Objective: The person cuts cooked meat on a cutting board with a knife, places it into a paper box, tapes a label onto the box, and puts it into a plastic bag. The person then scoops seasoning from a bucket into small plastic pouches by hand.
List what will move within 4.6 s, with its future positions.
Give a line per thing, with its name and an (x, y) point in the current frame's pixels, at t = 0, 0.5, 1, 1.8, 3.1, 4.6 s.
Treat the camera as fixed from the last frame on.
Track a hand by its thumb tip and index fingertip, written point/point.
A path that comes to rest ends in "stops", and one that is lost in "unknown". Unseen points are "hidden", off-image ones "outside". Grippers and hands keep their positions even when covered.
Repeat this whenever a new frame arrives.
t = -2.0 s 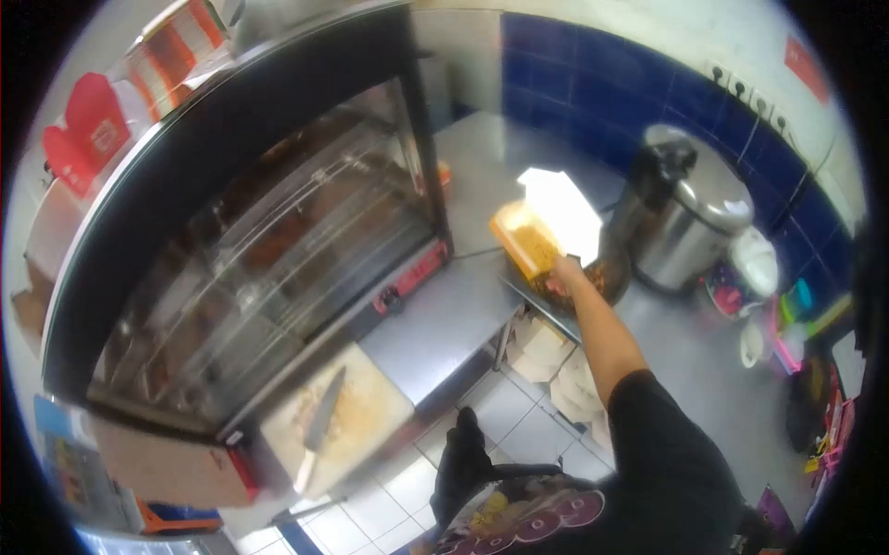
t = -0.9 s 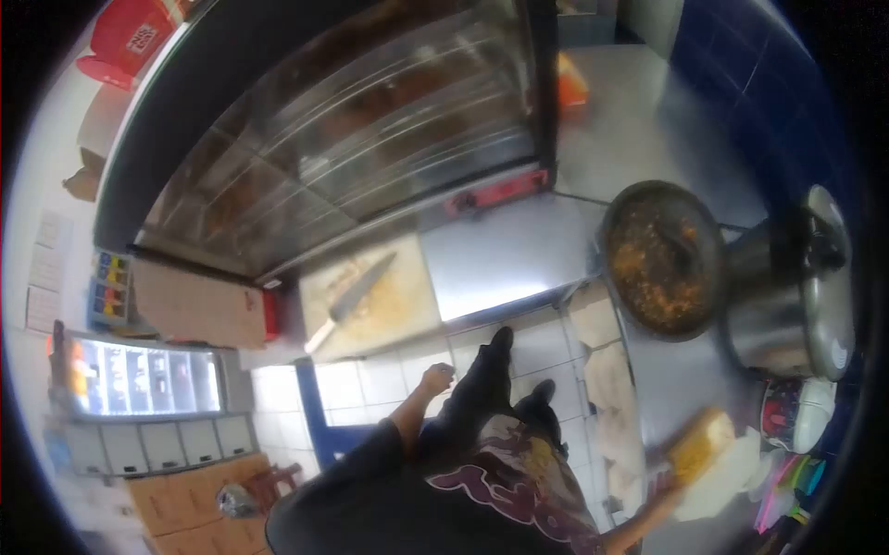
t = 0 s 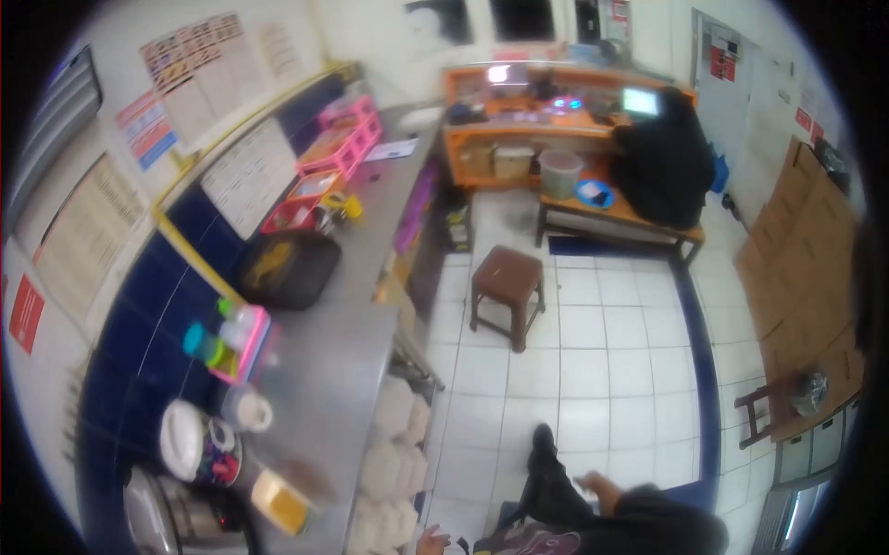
left hand: (441, 534)/(435, 523) (470, 446)/(471, 451) (480, 333)/(478, 338) (631, 360)/(627, 361) unknown
right hand: (567, 478)/(579, 488) (612, 412)/(609, 430) (599, 330)/(595, 344) (528, 459)/(524, 462) unknown

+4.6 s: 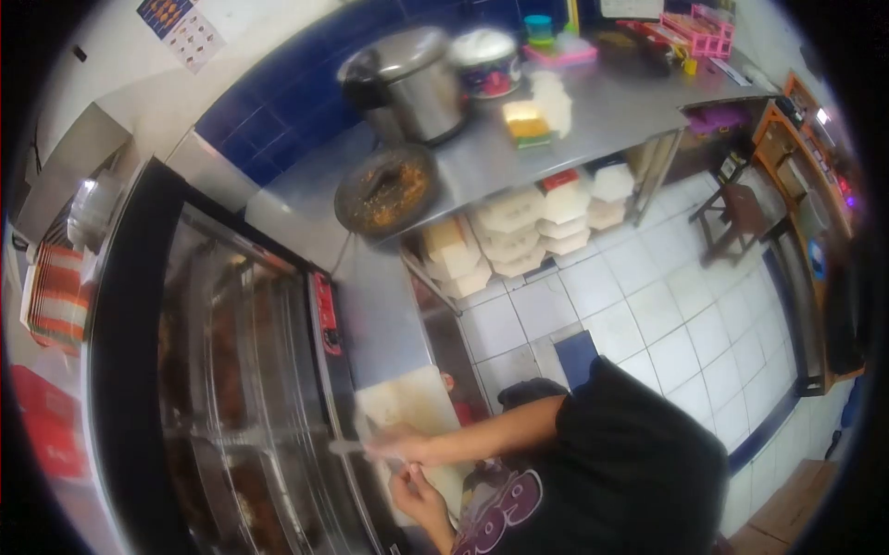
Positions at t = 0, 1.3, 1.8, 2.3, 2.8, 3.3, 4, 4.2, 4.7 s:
large kitchen knife: hidden (384, 469) (383, 463) (420, 436) (414, 467) (414, 472) (414, 469) (414, 477) (392, 442)
fried chicken cutlet: hidden hidden hidden hidden hidden hidden (198, 310) (322, 376) (411, 422)
sliding glass door of the food warmer: (250, 333) (250, 333) (242, 346) (251, 380) (272, 441) stops
left hand: (411, 466)/(411, 470) (427, 504)/(417, 509) (427, 495)/(418, 503) (447, 473)/(455, 478) (448, 492)/(460, 497) (454, 492)/(469, 500) (451, 499)/(462, 503) (455, 503)/(457, 505) (441, 483)/(410, 465)
right hand: (366, 445)/(362, 448) (293, 233)/(296, 231) (240, 244)/(244, 234) (244, 306)/(244, 295) (170, 315)/(163, 310) (159, 316)/(158, 313) (198, 305)/(202, 290) (318, 367)/(320, 348) (415, 419)/(411, 406)

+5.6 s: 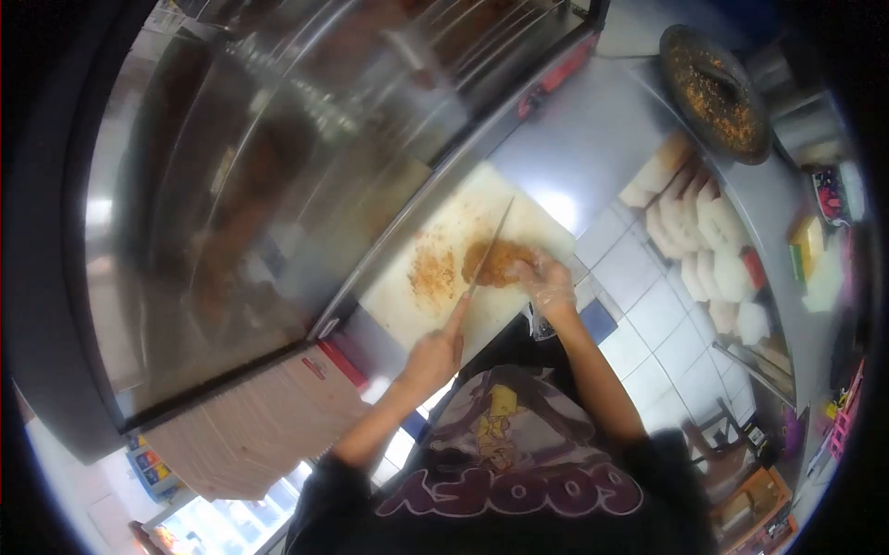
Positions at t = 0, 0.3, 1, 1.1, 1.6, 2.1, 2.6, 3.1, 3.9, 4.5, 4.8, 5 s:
large kitchen knife: (485, 255) (502, 231) (505, 231) (498, 234) (506, 236) (498, 266) (499, 264) (507, 236) (410, 321) (433, 277) (471, 260) (470, 261)
fried chicken cutlet: (499, 264) (498, 263) (498, 263) (495, 263) (493, 263) (491, 262) (491, 263) (491, 261) (463, 255) (675, 212) (820, 243) (808, 234)
left hand: (460, 337)/(462, 294) (472, 306)/(476, 266) (482, 303)/(483, 264) (479, 313)/(477, 272) (487, 311)/(485, 273) (481, 345)/(474, 306) (483, 344)/(476, 304) (488, 320)/(478, 280) (417, 393)/(400, 365) (432, 344)/(415, 321) (490, 307)/(474, 290) (598, 282)/(590, 250)
right hand: (519, 264)/(528, 252) (517, 267)/(526, 255) (519, 268)/(526, 252) (519, 268)/(522, 253) (520, 273)/(528, 261) (524, 271)/(538, 256) (525, 268)/(540, 258) (524, 271)/(538, 261) (451, 266)/(448, 248) (691, 198)/(688, 183) (823, 230)/(821, 231) (820, 228)/(810, 229)

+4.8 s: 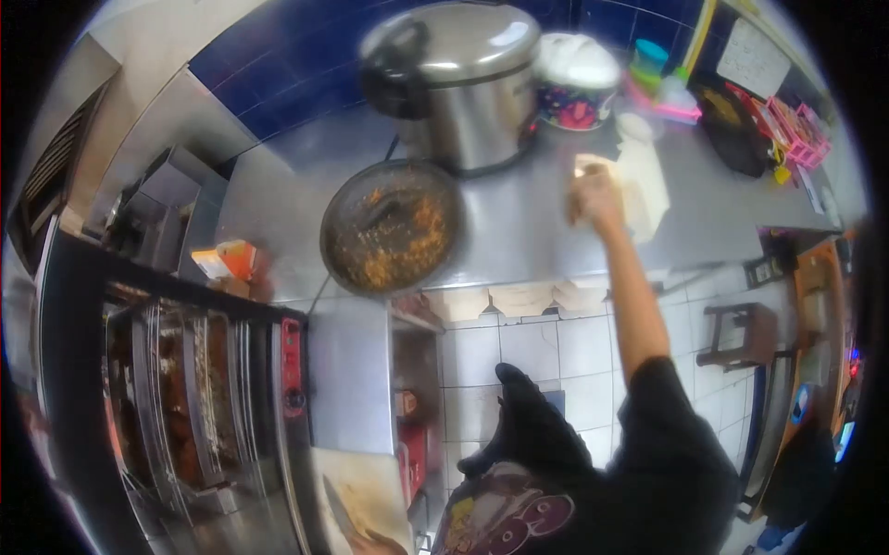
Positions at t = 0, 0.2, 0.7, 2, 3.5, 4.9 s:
large kitchen knife: (342, 513) (342, 514) (342, 514) (353, 531) hidden hidden
left hand: (367, 533)/(349, 532) (387, 497)/(363, 487) (392, 474)/(383, 467) outside (230, 417)/(202, 421) (635, 239)/(628, 225)
right hand: (569, 184)/(574, 182) (588, 158)/(585, 171) (593, 160)/(589, 155) (343, 494)/(343, 493) (554, 425)/(556, 435) (689, 459)/(683, 459)

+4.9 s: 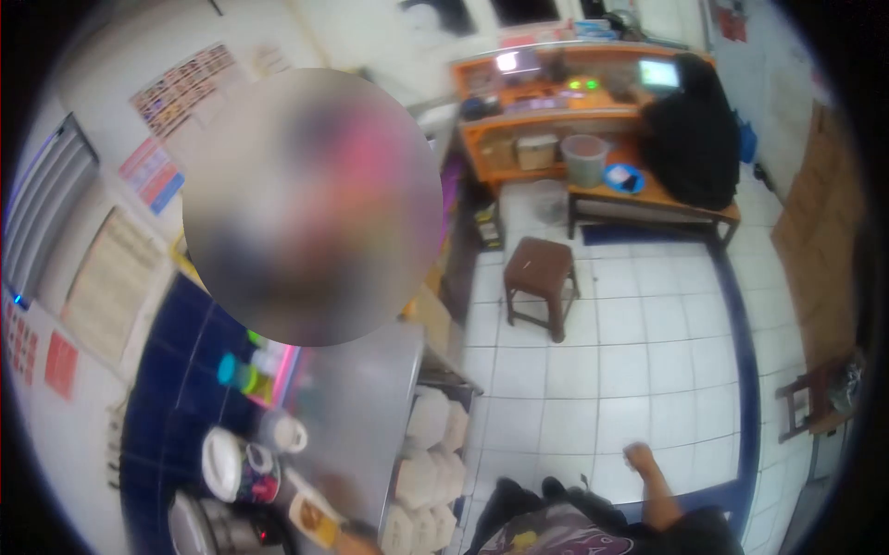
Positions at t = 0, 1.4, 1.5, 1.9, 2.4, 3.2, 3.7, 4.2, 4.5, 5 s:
paper takeaway box: (315, 518) (367, 258) (374, 244) (385, 216) (380, 198) (385, 219) (387, 224) (387, 225) (380, 213) (380, 214)
left hand: (349, 525)/(338, 523) (387, 242)/(382, 247) (394, 229)/(387, 235) (400, 200)/(392, 206) (348, 216)/(330, 208) (380, 226)/(372, 235) (377, 240)/(378, 244) (360, 230)/(374, 244) (354, 228)/(362, 242) (363, 229)/(363, 238)
right hand: (624, 450)/(623, 453) (557, 275)/(557, 280) (555, 241)/(556, 248) (553, 220)/(556, 228) (470, 180)/(466, 180) (392, 202)/(379, 201) (394, 199)/(385, 205) (380, 204)/(389, 213) (369, 187)/(373, 199) (370, 189)/(374, 197)

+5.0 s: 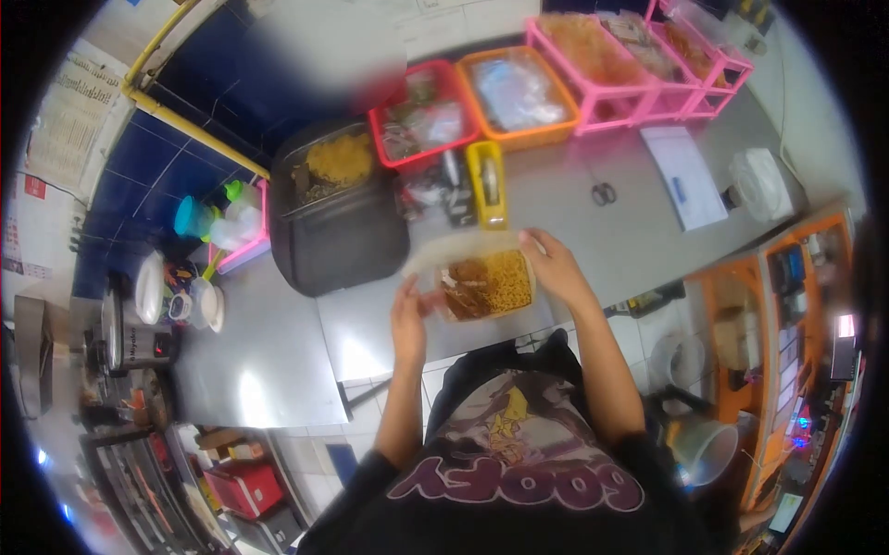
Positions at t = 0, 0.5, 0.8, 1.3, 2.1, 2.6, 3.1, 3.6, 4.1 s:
paper takeaway box: (482, 282) (495, 282) (493, 293) (495, 295) (509, 313) (554, 275) (577, 263) (585, 250) (623, 260)
left hand: (415, 291)/(416, 279) (449, 295)/(443, 277) (434, 298)/(426, 287) (433, 305)/(435, 298) (474, 343)/(491, 285) (495, 236)/(488, 227) (495, 231)/(491, 238) (549, 296)/(544, 308) (521, 270)/(520, 261)
right hand: (524, 237)/(525, 232) (518, 278)/(509, 260) (530, 276)/(520, 254) (528, 275)/(515, 270) (523, 327)/(487, 290) (552, 320)/(551, 277) (557, 307)/(568, 267) (560, 296)/(573, 259) (572, 296)/(593, 257)

